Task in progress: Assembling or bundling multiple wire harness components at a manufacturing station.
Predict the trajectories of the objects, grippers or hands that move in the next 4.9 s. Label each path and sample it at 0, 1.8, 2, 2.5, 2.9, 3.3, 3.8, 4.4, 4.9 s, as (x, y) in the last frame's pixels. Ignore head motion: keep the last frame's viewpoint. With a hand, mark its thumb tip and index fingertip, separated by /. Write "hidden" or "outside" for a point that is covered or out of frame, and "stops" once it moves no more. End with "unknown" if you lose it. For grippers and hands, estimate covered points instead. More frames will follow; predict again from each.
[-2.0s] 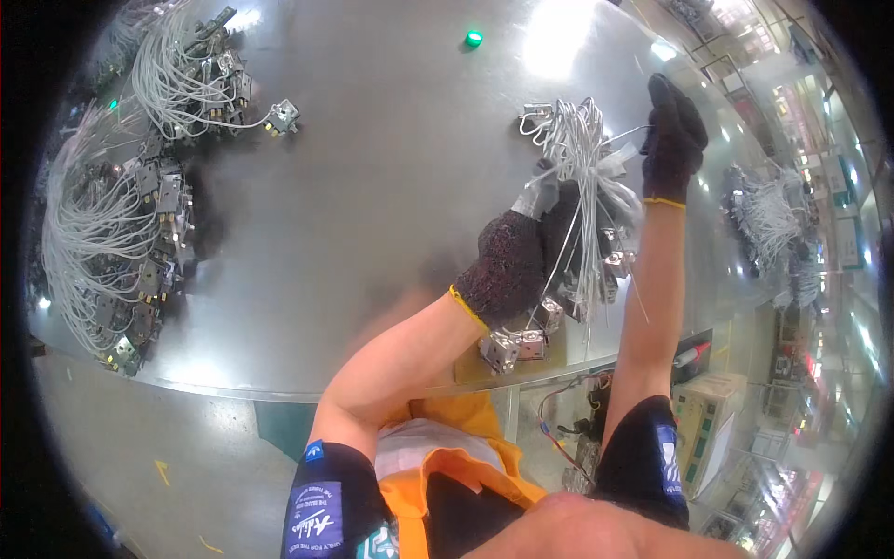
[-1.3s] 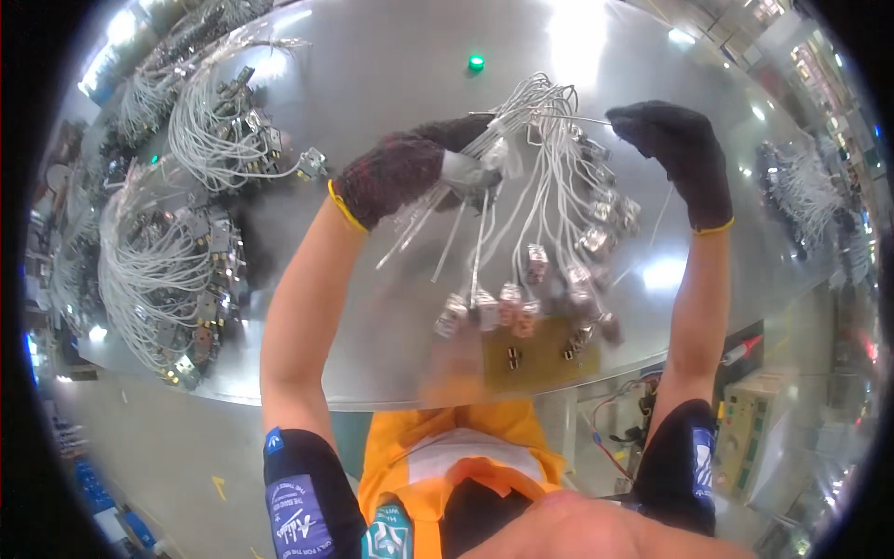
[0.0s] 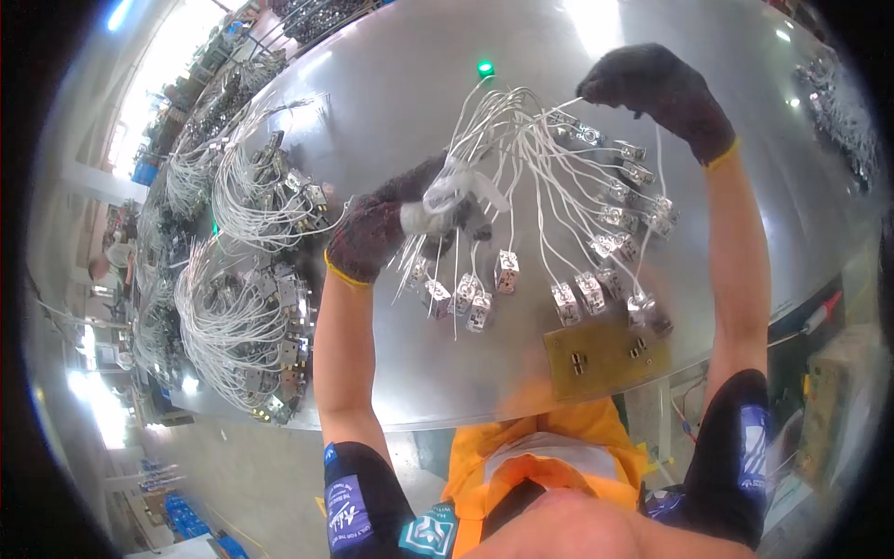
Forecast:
tied bundle of white wires with metal thermostat switches: (538, 189) (516, 227) (498, 234) (515, 231) (526, 236) (524, 231) (461, 237) (474, 252) (478, 265)
small metal adjusting tool: hidden hidden hidden hidden hidden hidden hidden (638, 339) (632, 390)
left hand: (419, 204)/(439, 155) (468, 138)/(477, 125) (472, 129)/(488, 115) (508, 110)/(546, 105) (504, 129)/(511, 78) (644, 290)/(633, 244) (536, 342)/(531, 305) (570, 355)/(551, 313) (575, 378)/(565, 341)
right hand: (595, 91)/(592, 83) (646, 173)/(628, 161) (616, 277)/(629, 231) (774, 410)/(782, 389) (789, 384)/(795, 374) (663, 262)/(662, 233) (557, 313)/(551, 287) (643, 348)/(642, 328) (641, 399)/(633, 387)

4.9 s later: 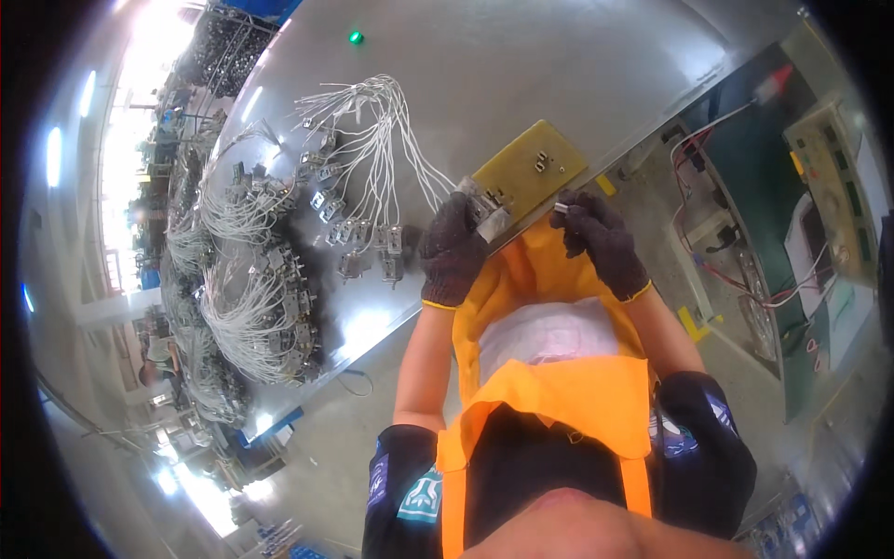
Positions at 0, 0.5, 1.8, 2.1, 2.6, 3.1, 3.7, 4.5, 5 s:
tied bundle of white wires with metal thermostat switches: (374, 165) (370, 160) (378, 158) (379, 155) (383, 152) (382, 153) (367, 154) (381, 153) (380, 145)
small metal adjusting tool: (562, 208) (545, 224) (503, 241) (504, 250) (506, 246) (519, 234) (534, 220) (516, 152) (536, 208)
left hand: (499, 218)/(476, 192) (508, 207)/(473, 175) (483, 219)/(470, 179) (485, 223)/(474, 183) (488, 222)/(477, 184) (499, 206)/(479, 176) (495, 216)/(458, 186) (479, 247)/(466, 219) (495, 212)/(471, 186)
right hand: (574, 212)/(563, 206) (558, 231)/(546, 216) (504, 247)/(497, 223) (509, 252)/(495, 229) (511, 248)/(497, 226) (515, 230)/(507, 219) (540, 218)/(534, 231) (531, 155)/(520, 153) (554, 209)/(541, 206)

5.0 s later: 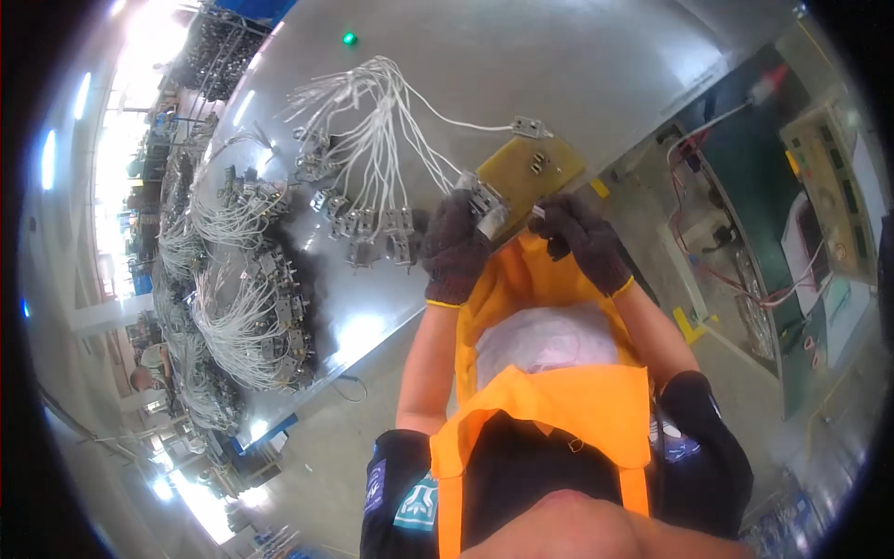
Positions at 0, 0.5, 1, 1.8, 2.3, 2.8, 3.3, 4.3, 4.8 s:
small metal adjusting tool: (538, 211) hidden hidden (532, 218) (524, 211) (515, 204) hidden hidden (528, 190)
left hand: (496, 215)/(472, 189) (507, 206)/(479, 181) (508, 204)/(477, 182) (502, 212)/(476, 181) (511, 195)/(488, 177) (484, 212)/(475, 177) (506, 199)/(480, 169) (497, 211)/(464, 184) (485, 205)/(459, 180)
right hand: (556, 212)/(543, 209) (519, 232)/(509, 221) (520, 229)/(515, 235) (541, 226)/(532, 219) (518, 228)/(508, 223) (523, 217)/(517, 208) (539, 224)/(530, 216) (534, 217)/(523, 231) (544, 190)/(531, 183)

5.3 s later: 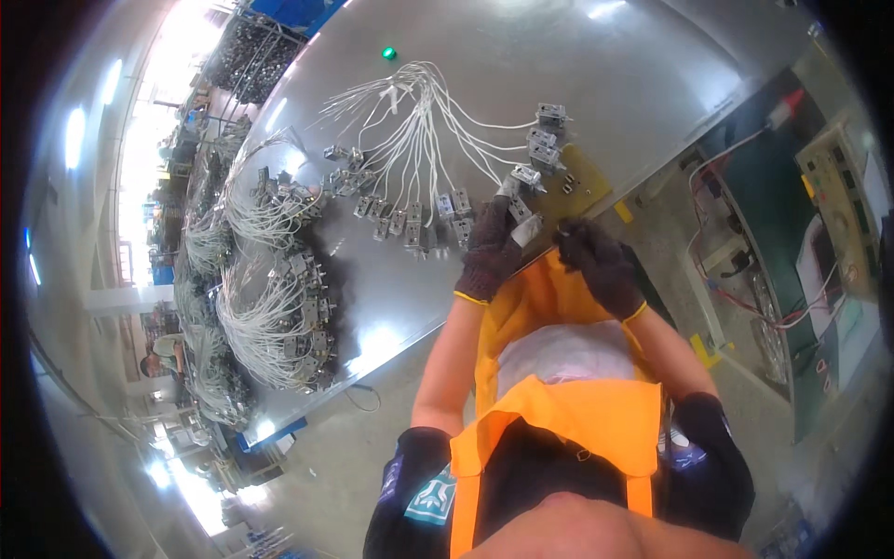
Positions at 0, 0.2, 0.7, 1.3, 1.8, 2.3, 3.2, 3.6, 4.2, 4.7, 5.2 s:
tied bundle of white wires with metal thermostat switches: (426, 144) (428, 139) (425, 138) (423, 142) (423, 139) (427, 142) (429, 146) (447, 161) (441, 160) (434, 160) (440, 154)
small metal adjusting tool: (563, 233) (562, 227) (540, 244) (512, 264) (453, 266) (527, 208) hidden hidden hidden hidden (567, 206)
left hand: (533, 220)/(510, 183) (544, 212)/(527, 193) (543, 207)/(522, 188) (497, 193)/(469, 157) (461, 207)/(461, 178) (484, 209)/(476, 183) (490, 235)/(478, 201) (514, 235)/(503, 203) (507, 242)/(490, 206) (507, 240)/(494, 211) (524, 221)/(505, 188)
right hand: (569, 239)/(562, 231) (549, 235)/(546, 221) (546, 245)/(537, 233) (532, 254)/(522, 260) (461, 286)/(445, 273) (538, 211)/(527, 204) (405, 105)/(405, 102) (431, 110)/(435, 105) (513, 287)/(505, 283) (542, 231)/(532, 218) (581, 199)/(567, 196)

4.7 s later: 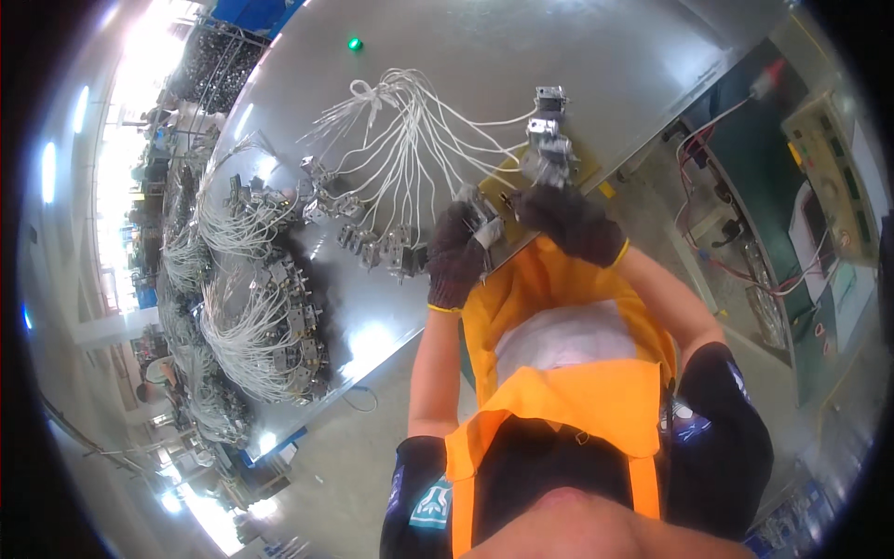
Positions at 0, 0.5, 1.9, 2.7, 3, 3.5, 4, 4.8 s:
tied bundle of white wires with metal thermostat switches: (408, 151) (414, 144) (416, 139) (417, 134) (419, 121) (414, 128) stops
left hand: (492, 227)/(476, 199) (508, 206)/(485, 174) (523, 195)/(497, 171) (502, 198)/(471, 168) (525, 198)/(489, 164) (533, 197)/(518, 171) (534, 193)/(507, 164) (531, 192)/(515, 166)
right hand: (528, 216)/(517, 202) (567, 179)/(552, 177) (542, 226)/(531, 215) (523, 229)/(509, 228) (570, 137)/(560, 131) (542, 229)/(536, 216) (544, 218)/(536, 202) (544, 212)/(533, 207)

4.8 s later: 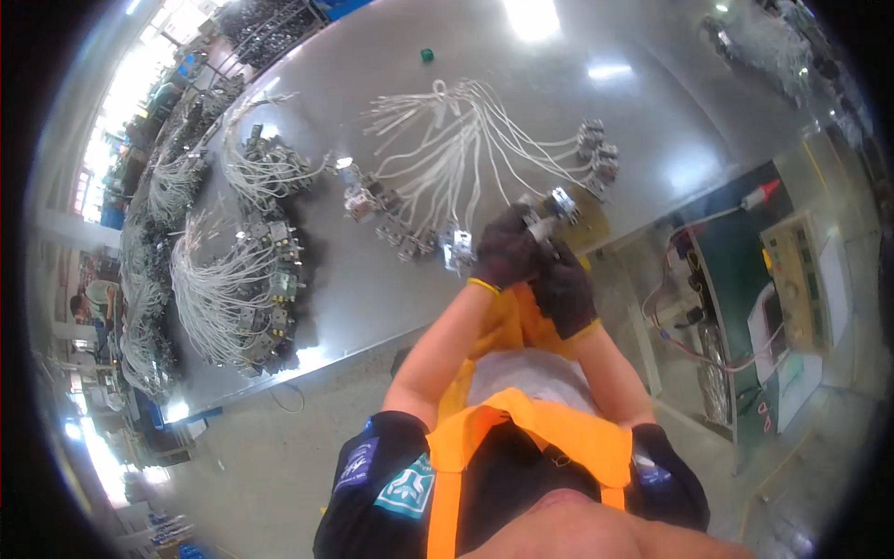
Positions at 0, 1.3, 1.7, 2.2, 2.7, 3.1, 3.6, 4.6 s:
tied bundle of white wires with metal thermostat switches: (472, 147) (467, 148) (470, 149) (472, 143) (477, 152) (476, 179) (469, 182) (464, 176)
left hand: (553, 234)/(544, 210) (423, 260)/(428, 228) (482, 282)/(485, 240) (506, 272)/(490, 232) (501, 274)/(506, 248) (539, 267)/(528, 245) (548, 280)/(532, 248) (533, 282)/(528, 242)
right hand: (552, 257)/(543, 250) (471, 234)/(472, 227) (530, 252)/(528, 246) (514, 255)/(507, 245) (432, 156)/(435, 152) (427, 175)/(440, 172) (438, 130)/(444, 128) (570, 250)/(560, 250)

